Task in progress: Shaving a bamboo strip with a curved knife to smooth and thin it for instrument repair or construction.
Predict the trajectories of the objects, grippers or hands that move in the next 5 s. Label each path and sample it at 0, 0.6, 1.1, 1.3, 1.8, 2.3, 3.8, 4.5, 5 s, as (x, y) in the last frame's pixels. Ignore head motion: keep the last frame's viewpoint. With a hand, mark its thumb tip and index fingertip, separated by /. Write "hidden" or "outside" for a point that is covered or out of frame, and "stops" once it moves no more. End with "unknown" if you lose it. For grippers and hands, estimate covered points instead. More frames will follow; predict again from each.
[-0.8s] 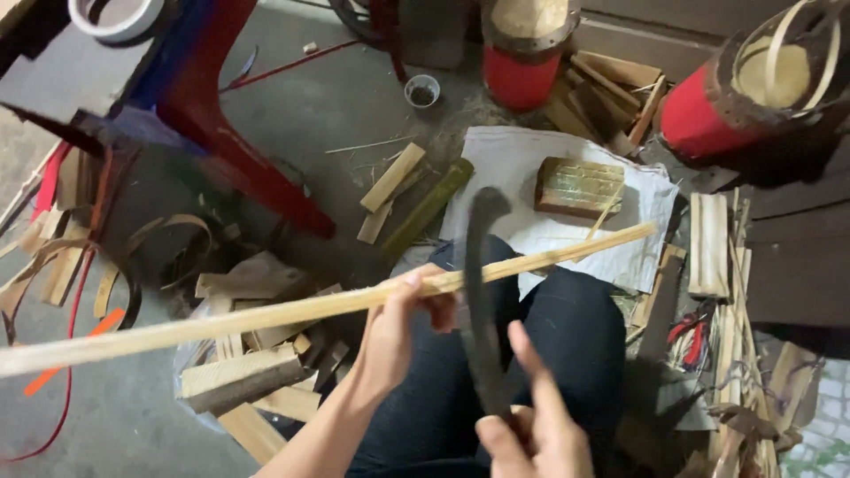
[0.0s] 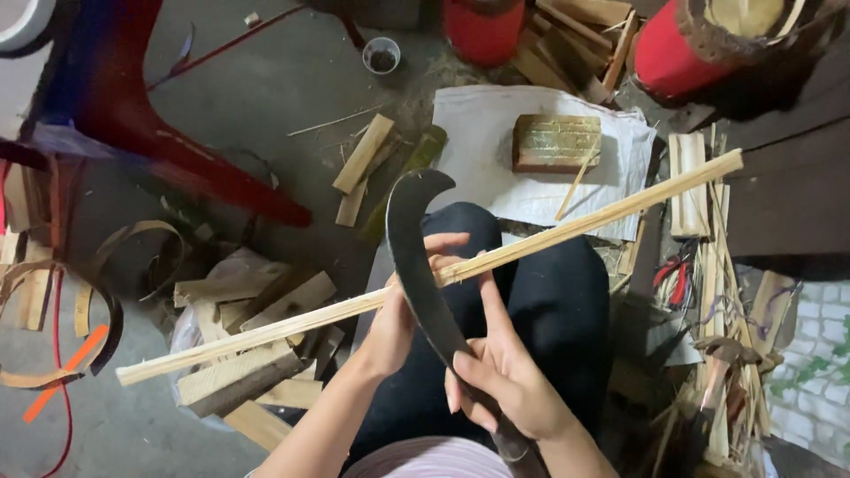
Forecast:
long bamboo strip: (436, 278) (454, 294) (481, 285) (493, 295) (474, 309) (445, 301) (422, 291) (447, 276) (410, 297)
curved knife: (452, 343) (480, 346) (501, 351) (467, 367) (486, 356) (472, 353) (486, 329) (434, 374) (461, 361)
left hand: (410, 263)/(464, 244) (443, 338)/(469, 326) (443, 312)/(435, 315) (434, 326)/(422, 335) (424, 339)/(410, 353) (410, 324)/(410, 332) (390, 319)/(386, 324) (360, 311)/(360, 327) (390, 306)/(387, 306)
right hand: (454, 351)/(479, 261) (476, 341)/(481, 277) (493, 344)/(496, 286) (465, 379)/(482, 313) (469, 382)/(471, 354) (459, 380)/(464, 371) (474, 363)/(488, 328) (427, 408)/(459, 353) (448, 391)/(476, 344)

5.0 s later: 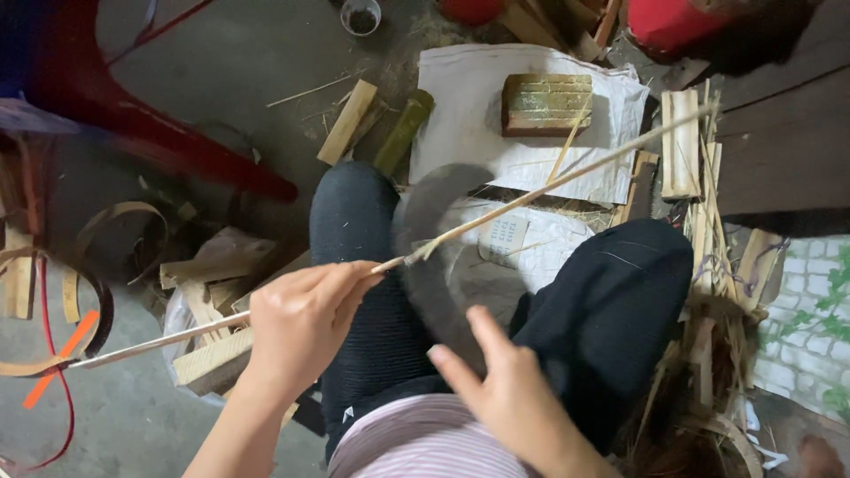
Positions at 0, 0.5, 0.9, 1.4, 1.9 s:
long bamboo strip: (396, 263) (345, 267) (346, 287) (440, 267) (481, 244)
curved knife: (452, 325) (500, 310) (602, 280) (792, 389) (615, 359)
thin bamboo shaving: (458, 231) (438, 242) (456, 280) (514, 273) hidden
left hand: (376, 273)/(373, 273) (350, 272)/(342, 272) (355, 301)/(348, 295) (414, 283)/(405, 291) (466, 275)/(470, 282)
right hand: (438, 355)/(466, 309) (477, 326)/(506, 287) (567, 278)/(579, 268) (831, 341)/(799, 317) (607, 314)/(602, 280)

